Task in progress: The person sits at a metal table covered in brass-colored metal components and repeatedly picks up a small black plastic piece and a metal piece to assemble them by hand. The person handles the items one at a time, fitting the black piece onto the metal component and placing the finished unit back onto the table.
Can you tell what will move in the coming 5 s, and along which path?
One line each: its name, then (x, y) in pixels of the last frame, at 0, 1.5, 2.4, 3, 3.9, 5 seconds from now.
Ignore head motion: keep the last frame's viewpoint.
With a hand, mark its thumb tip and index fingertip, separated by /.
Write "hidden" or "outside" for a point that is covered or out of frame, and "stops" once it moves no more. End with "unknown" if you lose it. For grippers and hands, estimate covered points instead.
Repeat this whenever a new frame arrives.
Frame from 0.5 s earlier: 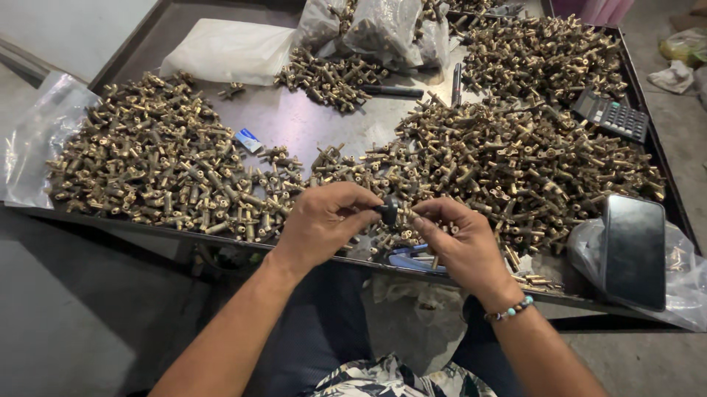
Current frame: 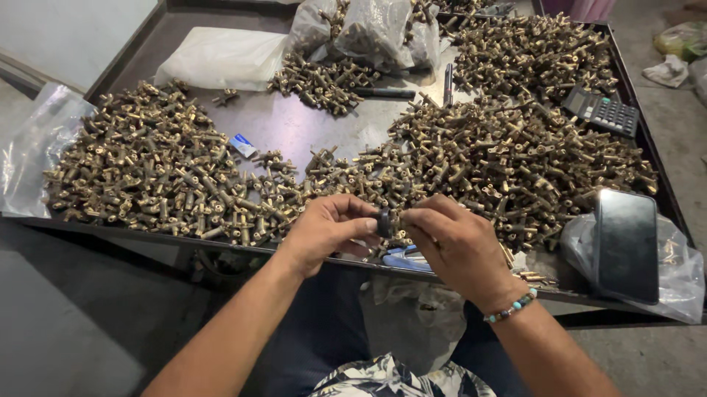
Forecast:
small black round piece: (383, 223) (345, 202) (394, 183) (411, 201) (406, 210) (366, 191)
brass metal fitting: hidden hidden (438, 195) (431, 205) (419, 213) hidden
left hand: (374, 222)/(377, 214) (333, 210)/(332, 198) (383, 186)/(382, 175) (397, 208)/(402, 192) (392, 220)/(395, 205) (355, 199)/(353, 187)
right hand: (409, 229)/(408, 218) (379, 161)/(376, 154) (442, 199)/(439, 187) (447, 209)/(438, 209) (427, 209)/(419, 222) (369, 238)/(368, 233)

